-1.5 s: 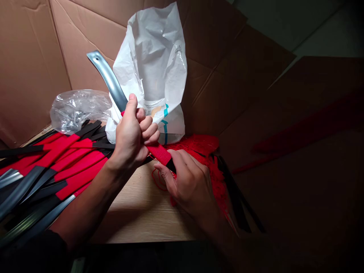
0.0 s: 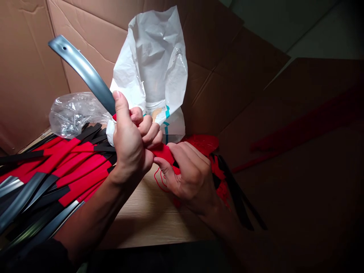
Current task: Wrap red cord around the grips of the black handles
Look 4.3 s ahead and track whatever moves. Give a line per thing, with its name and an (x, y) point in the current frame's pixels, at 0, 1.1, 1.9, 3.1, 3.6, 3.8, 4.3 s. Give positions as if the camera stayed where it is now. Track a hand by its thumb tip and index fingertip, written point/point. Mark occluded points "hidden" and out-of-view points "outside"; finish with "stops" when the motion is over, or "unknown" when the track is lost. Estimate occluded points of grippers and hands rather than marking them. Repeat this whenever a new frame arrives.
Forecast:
black handle with red grip: (142, 140) (162, 146) (106, 187) outside (90, 182) (79, 171) (67, 159)
left hand: (112, 88)/(132, 124) (127, 100)/(156, 128) outside/(125, 266) (18, 220)/(68, 220) (86, 252)/(100, 264) (69, 251)/(80, 240) (57, 216)/(64, 233)
right hand: (153, 156)/(163, 153) (172, 175)/(170, 176) (123, 206)/(104, 215) outside (94, 207)/(94, 205) (71, 188)/(72, 187) (89, 204)/(88, 200)

